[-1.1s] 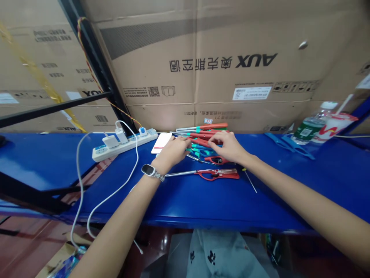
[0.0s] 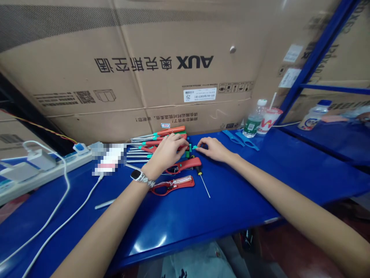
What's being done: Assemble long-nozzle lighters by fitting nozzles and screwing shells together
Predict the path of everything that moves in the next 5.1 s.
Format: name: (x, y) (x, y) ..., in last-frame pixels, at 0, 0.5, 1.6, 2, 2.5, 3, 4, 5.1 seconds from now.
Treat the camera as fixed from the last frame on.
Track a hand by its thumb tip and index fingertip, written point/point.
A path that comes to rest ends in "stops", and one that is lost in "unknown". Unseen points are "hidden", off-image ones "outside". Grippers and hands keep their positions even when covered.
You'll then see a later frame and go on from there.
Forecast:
small green trigger piece: (195, 148) (163, 167) (168, 167) (165, 173) (160, 183) (159, 189) (161, 190) (163, 190)
left hand: (186, 148)/(188, 147) (168, 168)/(167, 173) (168, 170)/(167, 161) (167, 170)/(167, 175) (161, 184)/(162, 181) (157, 188)/(158, 189) (158, 187)/(158, 190) (161, 190)/(158, 188)
right hand: (196, 149)/(198, 149) (163, 167)/(167, 164) (169, 163)/(172, 170) (165, 171)/(166, 170) (163, 187)/(163, 180) (172, 184)/(170, 177) (173, 184)/(168, 176) (160, 195)/(162, 188)

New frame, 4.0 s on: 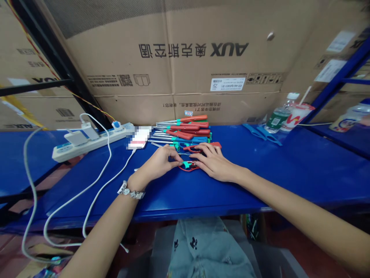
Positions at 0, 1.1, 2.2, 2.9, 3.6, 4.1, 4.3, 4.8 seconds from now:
left hand: (183, 162)/(183, 165) (186, 165)/(184, 163) (187, 170)/(186, 173) (185, 171)/(189, 161) (190, 167)/(192, 159) (208, 168)/(210, 159) (207, 165)/(211, 161) (205, 167)/(210, 161)
right hand: (196, 162)/(190, 156) (185, 169)/(187, 164) (190, 164)/(191, 166) (192, 172)/(186, 159) (207, 150)/(201, 146) (206, 151)/(204, 147) (208, 147)/(206, 143) (210, 152)/(205, 146)

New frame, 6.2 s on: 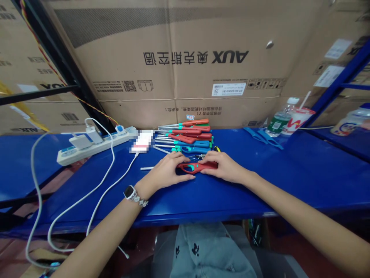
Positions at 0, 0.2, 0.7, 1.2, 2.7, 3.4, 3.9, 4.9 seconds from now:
red lighter body with long metal nozzle: (186, 168) (185, 168) (186, 168) (186, 168) (189, 159) (168, 142) (157, 149) (178, 157)
red lighter half-shell cover: (198, 167) (198, 166) (200, 167) (199, 167) (197, 160) (166, 161) (139, 172) hidden
small green trigger piece: (191, 168) (191, 167) (193, 167) (193, 168) (196, 161) hidden hidden hidden
left hand: (194, 178)/(191, 164) (193, 174)/(191, 163) (189, 174)/(189, 164) (197, 173)/(194, 166) (187, 154)/(185, 172) (183, 129)/(173, 138) (170, 144)/(164, 150) (186, 156)/(181, 163)
right hand: (202, 171)/(197, 165) (202, 171)/(197, 164) (203, 171)/(198, 164) (202, 172)/(199, 166) (199, 164)/(200, 162) (187, 159)/(191, 171) (172, 152)/(173, 150) (213, 133)/(211, 133)

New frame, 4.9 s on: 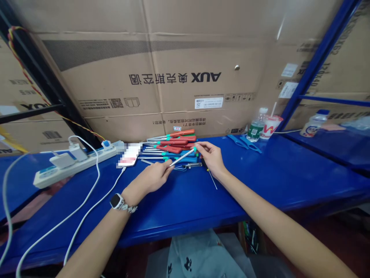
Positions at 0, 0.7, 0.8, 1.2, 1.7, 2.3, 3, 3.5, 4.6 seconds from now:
red lighter body with long metal nozzle: (165, 169) (165, 169) (165, 169) (171, 163) (173, 165) (182, 155) (185, 159) (189, 156) (169, 184)
red lighter half-shell cover: hidden hidden hidden hidden hidden (173, 159) (177, 164) (182, 162) (181, 181)
small green trigger piece: hidden hidden hidden hidden hidden (178, 156) (181, 160) hidden (175, 180)
green nozzle collar: (195, 149) (195, 150) (194, 150) (176, 160) (183, 155) (191, 150) (195, 150) (198, 148) hidden
left hand: (173, 167)/(169, 174) (173, 167)/(169, 174) (173, 167)/(169, 174) (177, 165)/(177, 166) (179, 173)/(184, 154) (170, 163)/(166, 168) (175, 167)/(171, 172) (182, 167)/(178, 169) (175, 167)/(166, 180)
right hand: (196, 144)/(195, 144) (192, 146)/(196, 148) (193, 147)/(196, 148) (175, 161)/(179, 159) (170, 168)/(179, 164) (193, 145)/(194, 147) (186, 149)/(188, 154) (189, 148)/(181, 159) (177, 181)/(177, 173)

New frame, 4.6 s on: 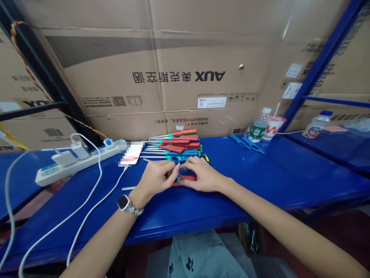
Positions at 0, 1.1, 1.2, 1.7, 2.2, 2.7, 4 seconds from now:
red lighter body with long metal nozzle: (172, 183) (163, 181) (163, 181) (163, 181) (163, 181) (163, 181) (160, 183)
red lighter half-shell cover: (184, 180) (176, 180) (176, 180) (176, 180) (176, 180) (176, 180) (178, 178)
small green trigger piece: (178, 179) (170, 179) (170, 179) (170, 179) (170, 179) (169, 179) hidden
black and yellow screwdriver: (207, 161) (177, 143) (178, 141) (180, 148) (190, 145) (195, 147) (197, 150)
left hand: (179, 166)/(170, 179) (169, 157)/(167, 163) (167, 155)/(165, 162) (166, 156)/(166, 162) (169, 159)/(169, 161) (178, 167)/(177, 168) (191, 179)/(188, 175)
right hand: (180, 180)/(180, 172) (173, 147)/(178, 147) (170, 145)/(174, 145) (172, 153)/(174, 153) (182, 145)/(184, 148) (187, 146)/(188, 150) (188, 154)/(189, 150)

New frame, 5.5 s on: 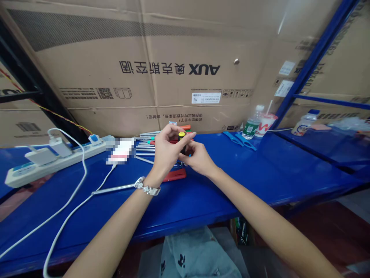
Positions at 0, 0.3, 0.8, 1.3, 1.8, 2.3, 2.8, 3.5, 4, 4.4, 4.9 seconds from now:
red lighter body with long metal nozzle: (157, 179) (157, 179) (157, 179) (157, 179) (157, 179) (157, 179) (157, 179) (152, 181) (150, 181) (154, 180) (159, 180)
black and yellow screwdriver: (183, 144) (183, 147) (181, 148) (182, 148) (181, 149) (184, 148) (179, 145) (181, 148) (185, 149) (186, 147) (206, 163)
left hand: (195, 134)/(184, 134) (186, 130)/(194, 133) (187, 130)/(195, 129) (187, 132)/(196, 131) (186, 132)/(195, 129) (187, 134)/(193, 135) (189, 134)/(194, 134) (183, 176)/(183, 172) (183, 176)/(182, 172) (185, 177)/(184, 173) (185, 180)/(182, 168)
right hand: (171, 154)/(183, 156) (177, 153)/(179, 157) (176, 154)/(178, 155) (176, 156)/(178, 157) (175, 157)/(178, 157) (176, 156)/(179, 153) (173, 158)/(177, 155) (177, 153)/(175, 153) (174, 155)/(178, 151) (174, 153)/(186, 153) (204, 160)/(210, 168)

